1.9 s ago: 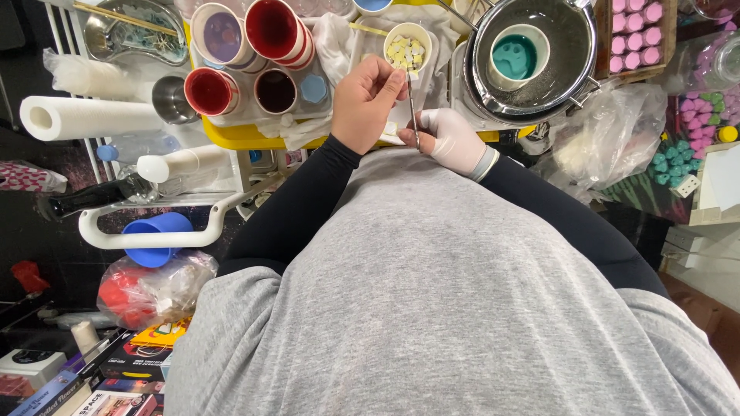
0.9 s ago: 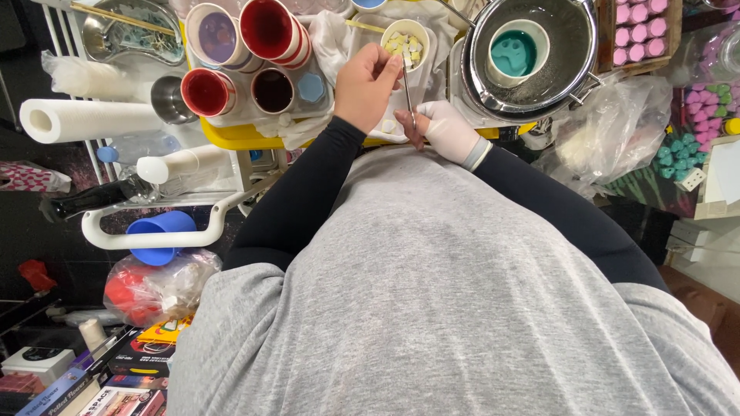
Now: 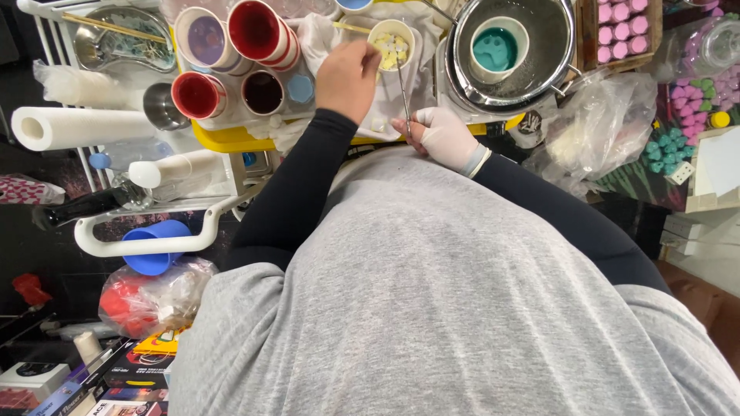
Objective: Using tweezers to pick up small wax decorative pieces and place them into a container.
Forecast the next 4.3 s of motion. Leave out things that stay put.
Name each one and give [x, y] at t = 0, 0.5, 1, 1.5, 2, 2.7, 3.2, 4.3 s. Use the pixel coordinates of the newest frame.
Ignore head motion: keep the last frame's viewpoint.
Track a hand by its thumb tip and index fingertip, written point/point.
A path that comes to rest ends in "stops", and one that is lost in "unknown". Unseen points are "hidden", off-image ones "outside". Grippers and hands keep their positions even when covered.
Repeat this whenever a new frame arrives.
small metal scissors: [405, 102] [399, 107] [403, 115] [404, 111] [395, 106] [388, 104] stops
pale yellow wax piece: hidden hidden hidden [377, 84] [378, 67] [378, 64] [379, 63] [375, 69]
left hand: [380, 57]/[373, 58] [372, 117]/[371, 108] [375, 124]/[372, 109] [374, 93]/[373, 83] [368, 68]/[356, 43] [367, 63]/[349, 28] [367, 63]/[347, 31] [367, 66]/[347, 36]
right hand: [395, 122]/[414, 144] [399, 132]/[407, 148] [400, 139]/[409, 153] [400, 136]/[407, 149] [386, 133]/[400, 146] [375, 130]/[384, 136] stops

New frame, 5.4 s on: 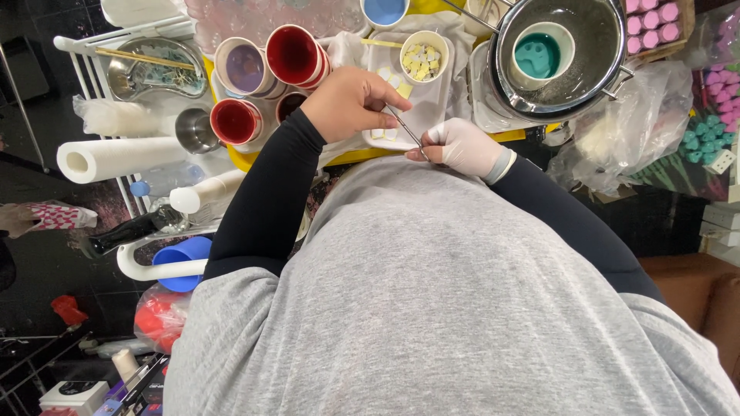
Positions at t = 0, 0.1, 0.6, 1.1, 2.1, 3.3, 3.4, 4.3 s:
small metal scissors: [408, 129] [409, 128] [423, 118] [427, 111] [422, 121] [422, 118] [422, 118] [425, 98]
pale yellow wax piece: [390, 109] [395, 107] [385, 99] [400, 110] [422, 80] [419, 82] [419, 81] [420, 52]
left hand: [396, 127]/[409, 107] [393, 120]/[406, 96] [384, 109]/[385, 88] [402, 122]/[404, 103] [411, 75]/[411, 88] [410, 79]/[412, 89] [411, 77]/[412, 87] [420, 58]/[418, 72]
right hand: [413, 157]/[429, 166] [417, 157]/[430, 167] [417, 142]/[425, 153] [416, 127]/[416, 129] [410, 146]/[417, 150] [407, 138]/[417, 146] [408, 139]/[418, 148] [416, 112]/[424, 135]

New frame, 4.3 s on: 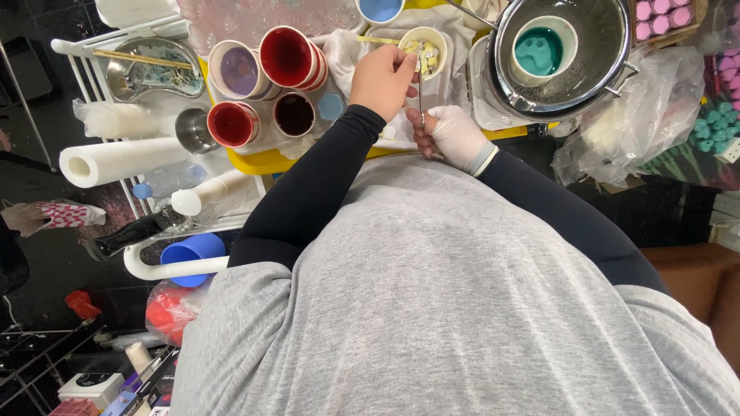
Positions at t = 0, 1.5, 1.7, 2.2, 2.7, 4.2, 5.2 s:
small metal scissors: [421, 95] [437, 133] [437, 133] [435, 133] [418, 120] [409, 121] [404, 93]
paper cup of yellow wax bits: [423, 52] [386, 44] [383, 45] [384, 45] [385, 53] stops
pale yellow wax piece: hidden hidden hidden hidden [381, 77] [399, 86] [391, 58]
left hand: [414, 55]/[413, 68] [408, 69]/[413, 54] [407, 63]/[406, 51] [412, 66]/[408, 72] [377, 79]/[378, 79] [389, 90]/[383, 92] [390, 64]/[385, 69]
right hand: [412, 109]/[421, 133] [432, 158]/[428, 160] [431, 160]/[428, 161] [431, 160]/[427, 160] [410, 143]/[420, 158] [402, 139]/[415, 154] [397, 106]/[416, 126]

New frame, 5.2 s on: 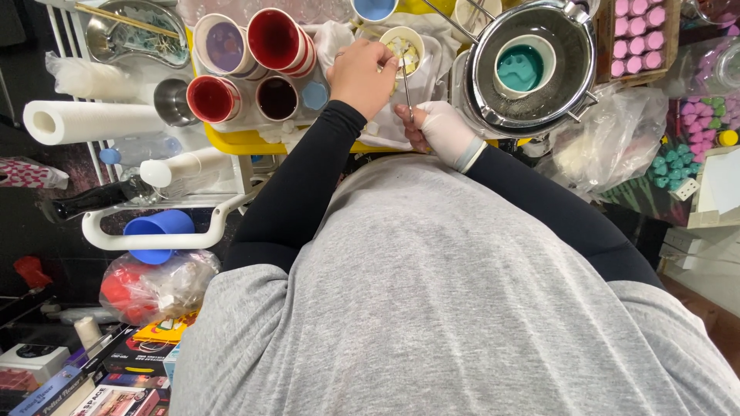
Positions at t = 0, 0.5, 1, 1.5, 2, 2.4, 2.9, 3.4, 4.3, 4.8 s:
small metal scissors: [407, 92] [415, 98] [423, 112] [417, 116] [415, 118] [417, 115] [418, 106] [420, 105] [425, 131] [421, 132]
pale yellow wax piece: hidden hidden hidden hidden hidden [386, 107] [389, 116] [391, 127] [418, 83] [419, 92]
left hand: [395, 62]/[390, 66] [392, 61]/[390, 61] [373, 80]/[368, 78] [380, 98]/[373, 89] [389, 106]/[386, 102] [379, 114]/[382, 113] [381, 125]/[387, 121] [388, 135]/[384, 132] [407, 84]/[408, 95] [409, 90]/[410, 98]
right hand: [399, 105]/[416, 128] [405, 110]/[419, 133] [414, 133]/[431, 153] [410, 136]/[421, 154] [408, 137]/[423, 156] [408, 133]/[420, 152] [405, 123]/[404, 137] [403, 123]/[407, 127] [414, 159]/[421, 158] [410, 159]/[418, 160]

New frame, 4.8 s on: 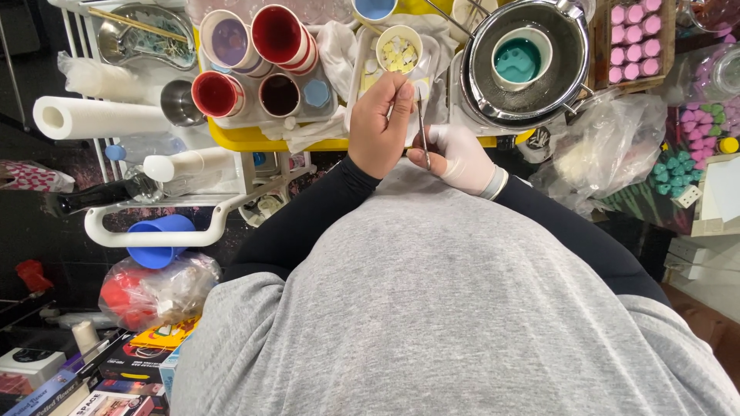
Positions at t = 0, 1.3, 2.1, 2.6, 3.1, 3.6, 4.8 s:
small metal scissors: [422, 129] [421, 125] [411, 139] [438, 119] [427, 110] [414, 112] [416, 108]
pale yellow wax piece: [420, 89] [416, 88] [397, 109] [392, 89] [397, 121] [396, 82] [415, 76]
left hand: [410, 86]/[411, 94] [408, 91]/[407, 97] [400, 125]/[403, 93] [380, 94]/[386, 83] [392, 125]/[401, 111] [384, 85]/[389, 87] [404, 80]/[407, 83]
right hand: [410, 157]/[419, 158] [409, 151]/[415, 160] [420, 166]/[431, 175] [422, 134]/[421, 147] [406, 125]/[409, 128] [398, 135]/[416, 150] [407, 132]/[417, 145]

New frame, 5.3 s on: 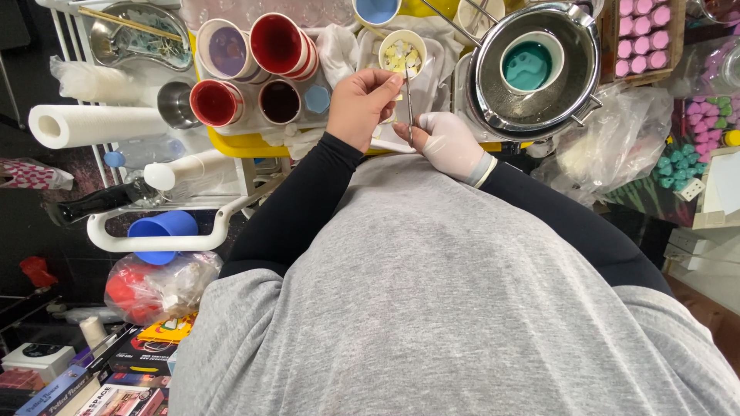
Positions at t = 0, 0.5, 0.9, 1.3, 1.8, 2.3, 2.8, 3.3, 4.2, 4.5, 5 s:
pale yellow wax piece: hidden hidden hidden hidden [381, 71] [388, 73] [389, 73] [396, 78] [394, 70] [400, 68] [401, 62]
left hand: [397, 78]/[400, 83] [401, 69]/[401, 73] [395, 62]/[393, 58] [383, 68]/[381, 39] [375, 69]/[365, 32] [382, 71]/[356, 28] [382, 73]/[353, 29] [388, 78]/[358, 28] [383, 74]/[394, 68] [396, 67]/[400, 76] [399, 61]/[404, 71]
right hand: [397, 129]/[422, 150] [397, 111]/[412, 132] [399, 111]/[412, 131] [395, 123]/[413, 148] [389, 131]/[407, 152] [392, 131]/[408, 152] [392, 133]/[409, 150] [394, 130]/[410, 151] [395, 127]/[407, 145] [402, 122]/[403, 133] [400, 109]/[410, 130]

